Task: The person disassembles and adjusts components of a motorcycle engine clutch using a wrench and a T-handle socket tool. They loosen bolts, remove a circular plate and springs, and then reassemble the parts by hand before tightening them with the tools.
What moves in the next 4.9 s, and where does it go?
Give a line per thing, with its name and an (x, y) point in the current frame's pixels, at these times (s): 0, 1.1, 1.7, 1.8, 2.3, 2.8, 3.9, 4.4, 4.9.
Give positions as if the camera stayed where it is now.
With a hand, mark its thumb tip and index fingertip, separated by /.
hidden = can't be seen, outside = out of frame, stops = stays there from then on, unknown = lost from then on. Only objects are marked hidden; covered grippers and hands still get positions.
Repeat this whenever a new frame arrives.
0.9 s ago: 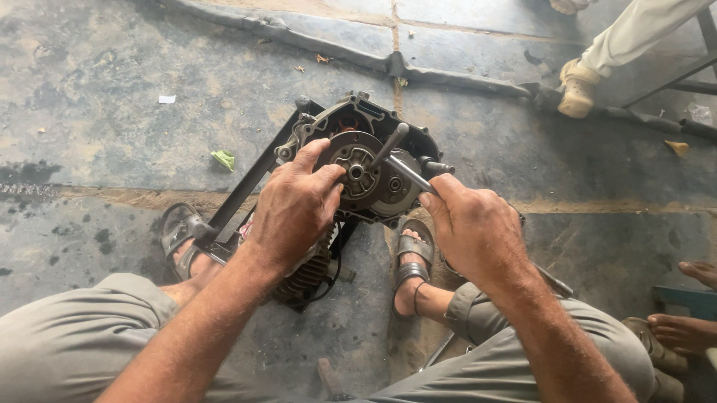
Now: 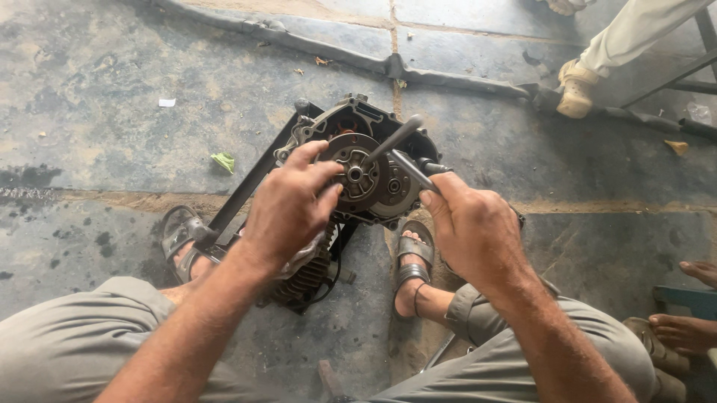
metal T-handle socket wrench: (427, 184) (392, 193) (397, 199) (398, 208) (414, 205) (424, 221) (400, 198) (406, 201) (410, 183)
left hand: (336, 185)/(335, 166) (330, 184)/(324, 168) (321, 165)/(325, 164) (323, 161)/(326, 163) (329, 170)/(323, 164) (326, 170)/(321, 165) (327, 169)/(321, 166) (328, 169)/(323, 166) (327, 166)/(318, 159)
right hand: (424, 194)/(430, 193) (393, 200)/(405, 220) (404, 206)/(420, 229) (398, 212)/(417, 233) (413, 211)/(430, 231) (409, 226)/(433, 237) (402, 203)/(409, 220) (409, 207)/(421, 225) (412, 195)/(424, 217)

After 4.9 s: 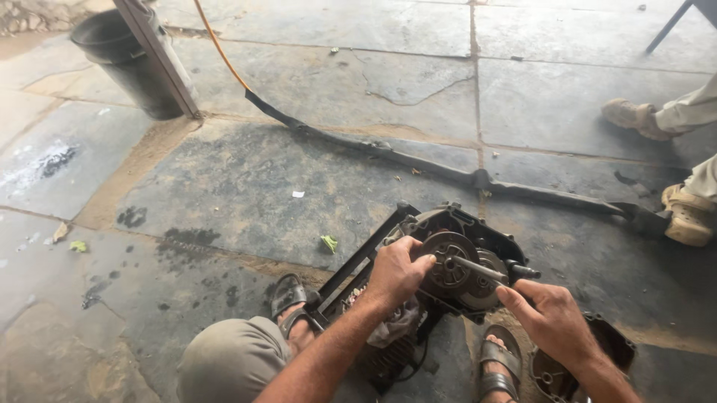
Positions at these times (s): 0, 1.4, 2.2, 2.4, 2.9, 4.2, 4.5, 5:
metal T-handle socket wrench: (502, 281) (497, 299) (504, 291) (499, 299) (500, 293) (491, 281) (501, 301) (686, 264)
right hand: (504, 292)/(516, 316) (495, 297)/(508, 319) (498, 296)/(509, 319) (495, 299)/(506, 319) (499, 296)/(513, 320) (483, 291)/(484, 282) (481, 296)/(484, 295) (668, 249)/(640, 264)

